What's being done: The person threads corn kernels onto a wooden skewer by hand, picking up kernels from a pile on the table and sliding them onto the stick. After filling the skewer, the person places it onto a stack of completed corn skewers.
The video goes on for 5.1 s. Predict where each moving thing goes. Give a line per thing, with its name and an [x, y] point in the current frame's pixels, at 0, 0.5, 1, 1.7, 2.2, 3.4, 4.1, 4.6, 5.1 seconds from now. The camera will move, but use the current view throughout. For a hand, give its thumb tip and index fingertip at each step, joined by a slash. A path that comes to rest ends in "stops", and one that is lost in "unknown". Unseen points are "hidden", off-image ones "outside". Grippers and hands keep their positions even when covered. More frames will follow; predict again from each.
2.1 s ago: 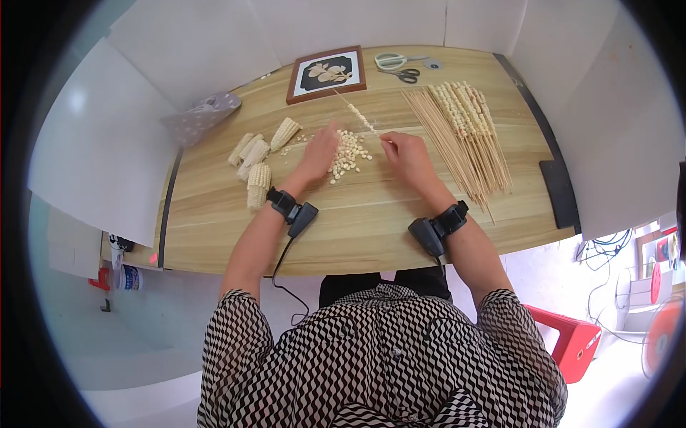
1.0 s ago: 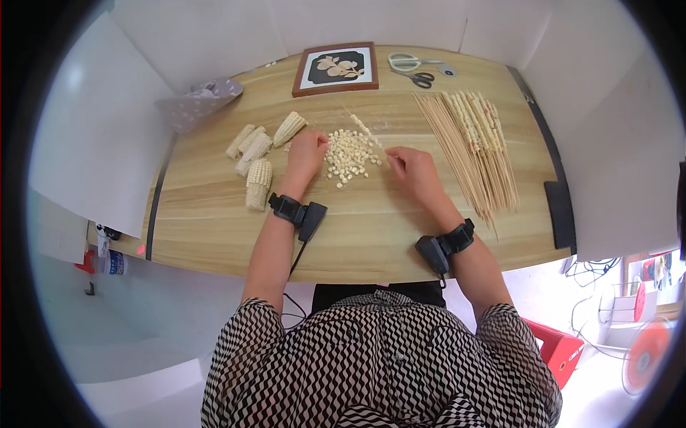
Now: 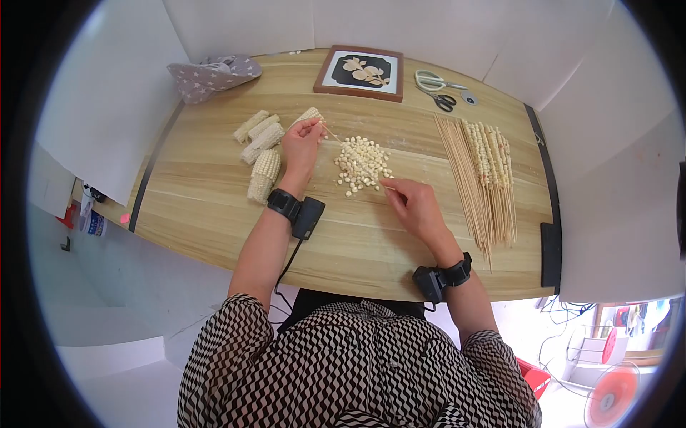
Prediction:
wooden skewer with corn kernels: [354, 155] [356, 157] [357, 156] [368, 148] [378, 140] [376, 141] [354, 156] stops
left hand: [319, 124]/[319, 120] [320, 126]/[320, 121] [323, 127]/[323, 123] [342, 134]/[346, 131] [329, 138]/[329, 134] [344, 145]/[343, 142] [319, 127]/[319, 122] stops
right hand: [390, 192]/[386, 183] [391, 192]/[387, 184] [391, 193]/[387, 185] [396, 186]/[392, 177] [401, 181]/[400, 171] [400, 180]/[398, 169] [391, 193]/[386, 182] [391, 194]/[385, 184] unknown

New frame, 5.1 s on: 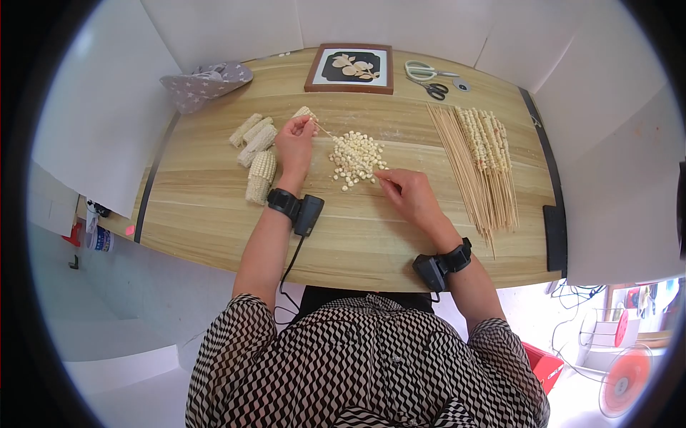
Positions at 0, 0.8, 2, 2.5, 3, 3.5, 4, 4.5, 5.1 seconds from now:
wooden skewer with corn kernels: [347, 150] [348, 150] [362, 138] [355, 141] [348, 145] [346, 148] [346, 148] [356, 141] [367, 132]
left hand: [311, 122]/[310, 118] [311, 122]/[310, 118] [329, 128]/[332, 124] [338, 141]/[339, 136] [312, 121]/[313, 116] [311, 122]/[309, 116] [310, 123]/[310, 116] [320, 126]/[321, 121] [331, 134]/[333, 129]

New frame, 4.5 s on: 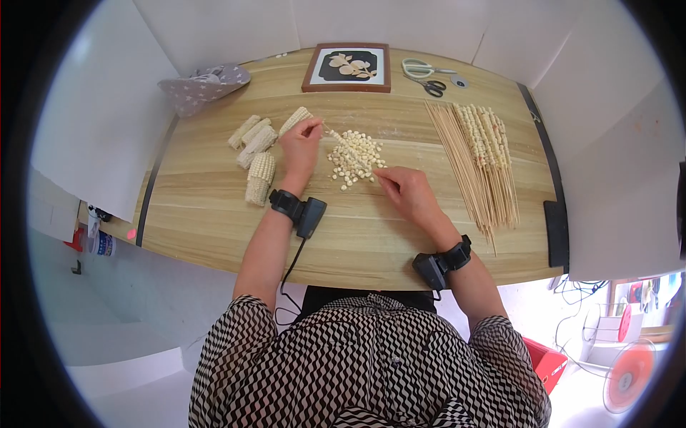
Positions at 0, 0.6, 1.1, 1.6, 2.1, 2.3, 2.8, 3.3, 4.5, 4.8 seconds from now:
wooden skewer with corn kernels: [353, 140] [364, 131] [365, 132] [363, 133] [362, 134] [358, 136] [348, 143] [340, 149] [344, 149] [352, 143]
left hand: [317, 126]/[319, 120] [329, 134]/[331, 128] [340, 138]/[343, 136] [330, 137]/[333, 132] [334, 141]/[331, 139] [333, 141]/[332, 137] [320, 127]/[320, 123] [309, 122]/[307, 117] [315, 126]/[316, 122] [331, 131]/[334, 126]

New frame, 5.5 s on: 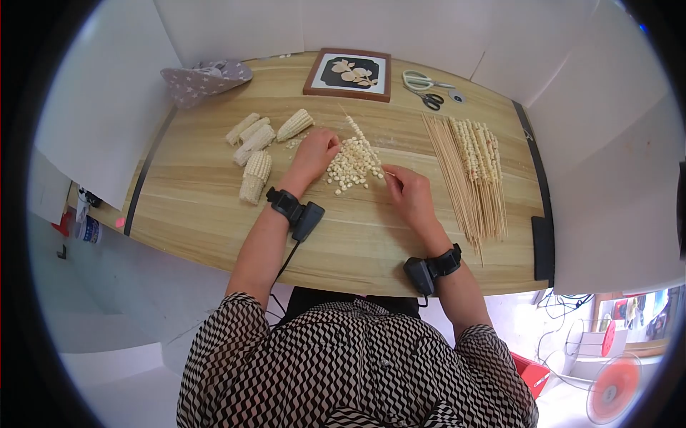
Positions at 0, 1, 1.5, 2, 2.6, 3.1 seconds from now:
wooden skewer with corn kernels: [362, 138] [339, 151] [339, 151] [348, 144] [358, 137] hidden
left hand: [337, 148]/[336, 144] [306, 123]/[308, 118] [304, 121]/[308, 118] [309, 124]/[312, 120] [324, 130]/[329, 125] [337, 145]/[338, 139]
right hand: [389, 177]/[385, 168] [378, 188]/[371, 178] [377, 188]/[372, 179] unknown

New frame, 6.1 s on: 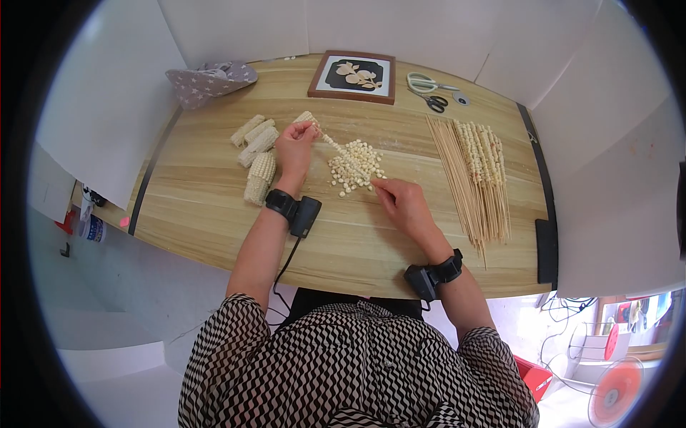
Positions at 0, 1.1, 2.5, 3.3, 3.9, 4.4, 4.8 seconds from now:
wooden skewer with corn kernels: hidden [365, 141] hidden hidden [345, 152] [359, 146] [370, 141]
left hand: [312, 127]/[312, 123] [345, 151]/[344, 147] [313, 128]/[312, 123] [313, 128]/[312, 124] [317, 130]/[318, 125] [322, 132]/[324, 126] [342, 143]/[349, 138]

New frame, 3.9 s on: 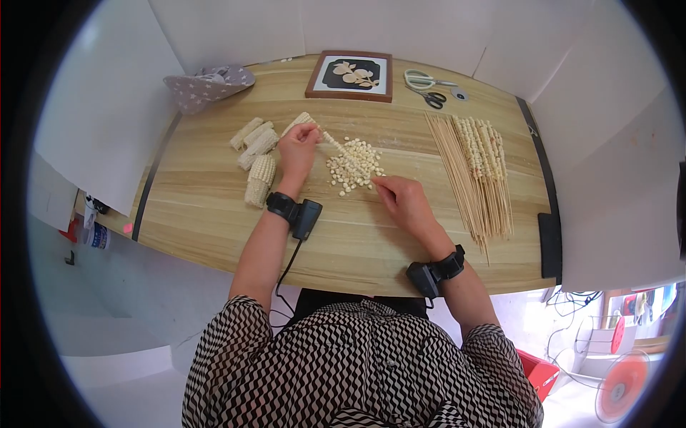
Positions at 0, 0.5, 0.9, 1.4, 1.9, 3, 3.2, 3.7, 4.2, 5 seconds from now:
wooden skewer with corn kernels: [343, 151] [357, 144] [368, 139] [360, 142] [342, 152] [348, 149] [350, 148] [372, 134] [361, 140] [342, 150]
left hand: [315, 130]/[316, 125] [320, 132]/[322, 126] [341, 143]/[347, 137] [323, 133]/[323, 130] [308, 127]/[308, 123] [317, 128]/[321, 120] [314, 128]/[319, 118] [340, 140]/[341, 135] [335, 135]/[334, 134] [307, 123]/[309, 118]
right hand: [380, 189]/[376, 180] [387, 181]/[383, 173] [393, 177]/[390, 169] [390, 178]/[385, 170] [380, 189]/[375, 181] [383, 185]/[379, 177] [385, 184]/[380, 176] [399, 173]/[396, 166] unknown

